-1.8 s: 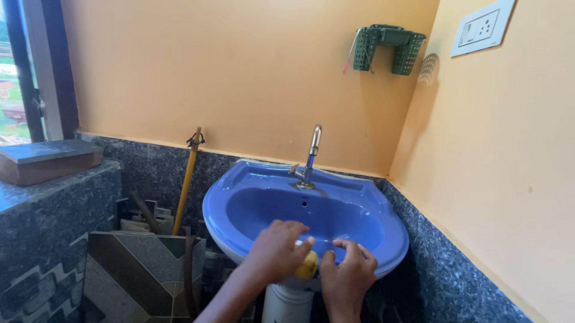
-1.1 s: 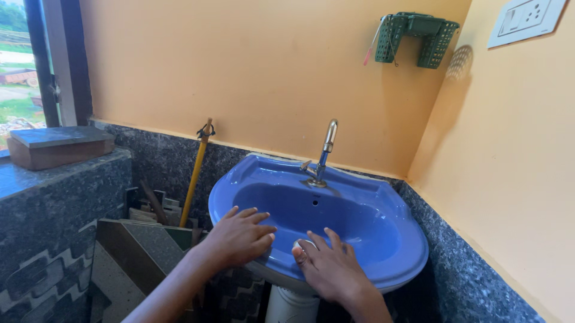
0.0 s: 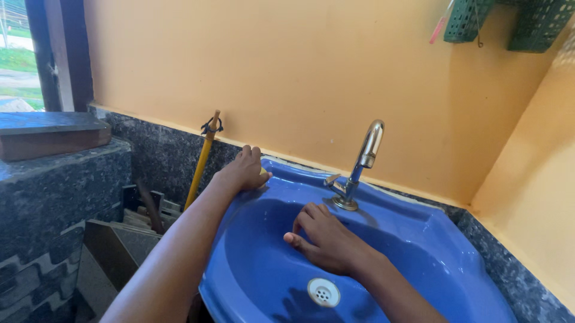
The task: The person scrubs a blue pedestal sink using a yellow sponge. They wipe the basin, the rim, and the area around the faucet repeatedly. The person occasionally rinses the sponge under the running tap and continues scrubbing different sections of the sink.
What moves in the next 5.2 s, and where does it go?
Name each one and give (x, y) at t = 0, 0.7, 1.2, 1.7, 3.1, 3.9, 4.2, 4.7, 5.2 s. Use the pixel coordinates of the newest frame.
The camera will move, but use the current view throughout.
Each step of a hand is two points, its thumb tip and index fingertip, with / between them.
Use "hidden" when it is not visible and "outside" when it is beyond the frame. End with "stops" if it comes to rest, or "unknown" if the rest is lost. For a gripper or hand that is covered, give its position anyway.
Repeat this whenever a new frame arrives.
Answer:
yellow sponge: (262, 171) (255, 180) (261, 170) (264, 173) hidden (317, 188) (300, 180) (295, 182) (307, 185)
left hand: (270, 176)/(254, 154) (253, 184)/(251, 169) (260, 174)/(252, 157) (260, 176)/(252, 176) (296, 185)/(291, 153) (313, 193)/(313, 184) (291, 177)/(293, 175) (290, 178)/(288, 179) (298, 184)/(298, 184)
right hand: (288, 239)/(301, 233) (298, 234)/(306, 224) (308, 218)/(314, 185) (302, 222)/(306, 206) (355, 196)/(364, 179) (353, 208)/(349, 196) (363, 206)/(362, 192) (363, 209)/(362, 194) (363, 211)/(363, 195)

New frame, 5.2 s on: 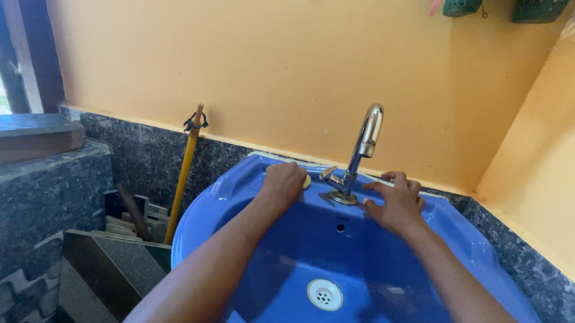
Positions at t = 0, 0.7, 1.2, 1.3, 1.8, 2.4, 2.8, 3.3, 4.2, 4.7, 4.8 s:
yellow sponge: (305, 181) (272, 186) (303, 195) (302, 194) (345, 204) (389, 201) (360, 195) (379, 202) (385, 269) (323, 260) (309, 256)
left hand: (296, 181)/(296, 181) (310, 189)/(308, 188) (289, 177)/(287, 168) (280, 182)/(276, 176) (294, 181)/(276, 178) (295, 187)/(279, 183) (299, 188)/(288, 168) (302, 191)/(294, 176) (294, 204)/(288, 173) (274, 212)/(290, 194) (274, 207)/(278, 185)
right hand: (366, 205)/(365, 189) (367, 211)/(367, 196) (354, 196)/(358, 197) (325, 202)/(325, 187) (352, 223)/(360, 208) (391, 209)/(389, 193) (368, 201)/(368, 188) (383, 217)/(387, 205) (401, 278)/(393, 268) (340, 258)/(339, 256) (328, 257)/(328, 252)

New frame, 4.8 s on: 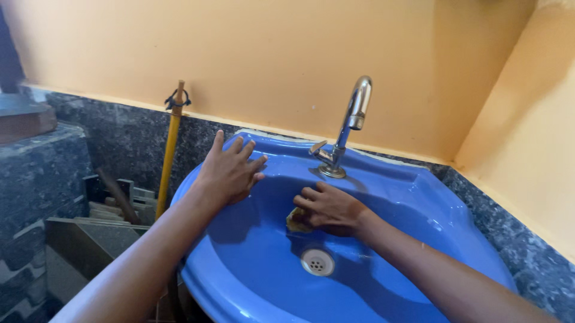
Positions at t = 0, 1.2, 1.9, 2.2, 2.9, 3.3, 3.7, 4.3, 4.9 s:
yellow sponge: (297, 221) (264, 191) (252, 216) (301, 231) (373, 192) (353, 161) (362, 165) (382, 157) (398, 147)
left hand: (262, 175)/(264, 154) (233, 151)/(227, 135) (233, 147)/(219, 130) (260, 170)/(261, 148) (266, 171)/(265, 152) (269, 169)/(261, 152) (269, 152)/(256, 149) (274, 154)/(259, 152) (283, 155)/(268, 152)
right hand: (316, 220)/(316, 216) (278, 197)/(253, 188) (270, 220)/(265, 211) (316, 229)/(307, 223) (386, 201)/(374, 181) (361, 169)/(362, 159) (374, 178)/(368, 166) (393, 171)/(382, 160) (409, 161)/(407, 150)

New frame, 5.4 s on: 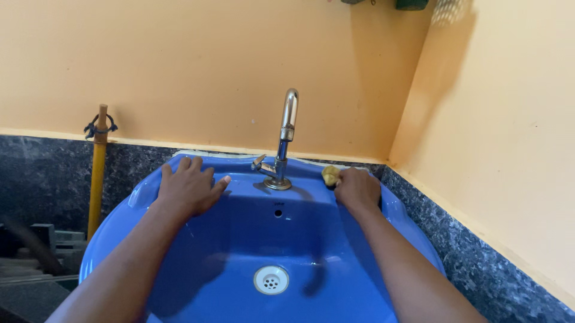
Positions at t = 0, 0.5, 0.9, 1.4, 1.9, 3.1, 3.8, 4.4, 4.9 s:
yellow sponge: (331, 175) (343, 162) (362, 185) (389, 244) (372, 298) outside (258, 320) outside outside
left hand: (228, 180)/(210, 176) (228, 184)/(218, 174) (220, 200)/(215, 175) (207, 279)/(197, 228) (214, 295)/(190, 232) (182, 265)/(181, 227) (180, 265)/(181, 229) (185, 263)/(186, 233) (202, 255)/(185, 228)
right hand: (340, 184)/(339, 180) (344, 170)/(352, 169) (375, 193)/(371, 182) (402, 260)/(400, 243) (397, 305)/(384, 277) outside/(300, 312) outside/(282, 306) outside/(265, 306) outside/(285, 319)

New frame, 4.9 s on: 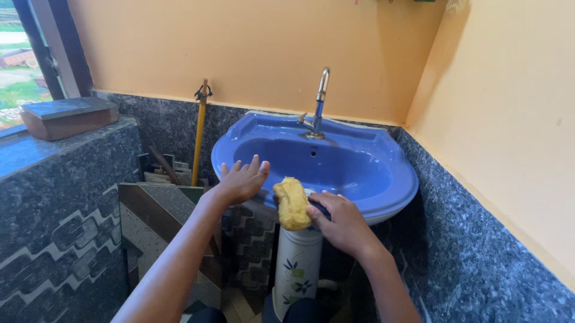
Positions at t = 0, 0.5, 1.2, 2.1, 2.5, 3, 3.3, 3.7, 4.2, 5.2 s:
yellow sponge: (292, 204) (290, 203) hidden hidden hidden hidden hidden (277, 130) stops
left hand: (267, 165)/(257, 155) (288, 182)/(280, 188) (261, 169)/(250, 152) (241, 135)/(226, 120) (251, 128)/(242, 116) (251, 124)/(248, 119) (279, 130)/(272, 133) (279, 136)/(276, 136) (260, 129)/(261, 126) (276, 133)/(272, 133)
right hand: (307, 208)/(309, 195) (318, 203)/(313, 194) (292, 197)/(296, 188) (286, 143)/(296, 146) (284, 148)/(286, 147) (281, 148)/(280, 146) (279, 149)/(281, 149) (281, 149)/(281, 148) (282, 154)/(281, 154) (289, 162)/(295, 167)

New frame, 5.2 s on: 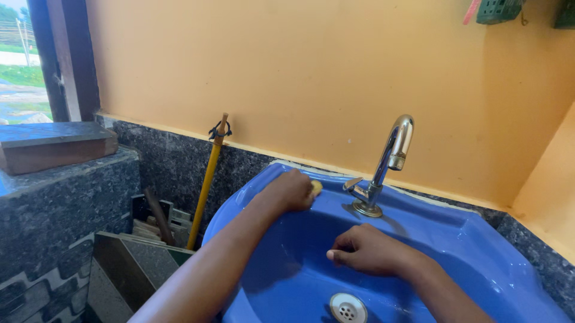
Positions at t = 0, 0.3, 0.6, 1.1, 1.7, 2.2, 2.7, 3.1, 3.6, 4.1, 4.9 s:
yellow sponge: (315, 188) (321, 197) (314, 190) (318, 197) (316, 204) (380, 230) (398, 215) (432, 213) (437, 207) (421, 208) hidden
left hand: (314, 197)/(308, 195) (315, 202)/(306, 202) (308, 199)/(303, 199) (316, 200)/(308, 200) (285, 181)/(282, 159) (279, 181)/(277, 180) (289, 188)/(282, 184) (313, 190)/(295, 186) (309, 191)/(307, 181) (312, 194)/(302, 184) (313, 202)/(304, 196)
right hand: (331, 256)/(338, 262) (331, 256)/(340, 263) (331, 244)/(328, 233) (340, 232)/(343, 233) (311, 230)/(312, 217) (380, 251)/(377, 219) (394, 216)/(402, 214) (426, 219)/(437, 213) (429, 214)/(431, 213) (416, 218)/(420, 211) (434, 225)/(445, 221)

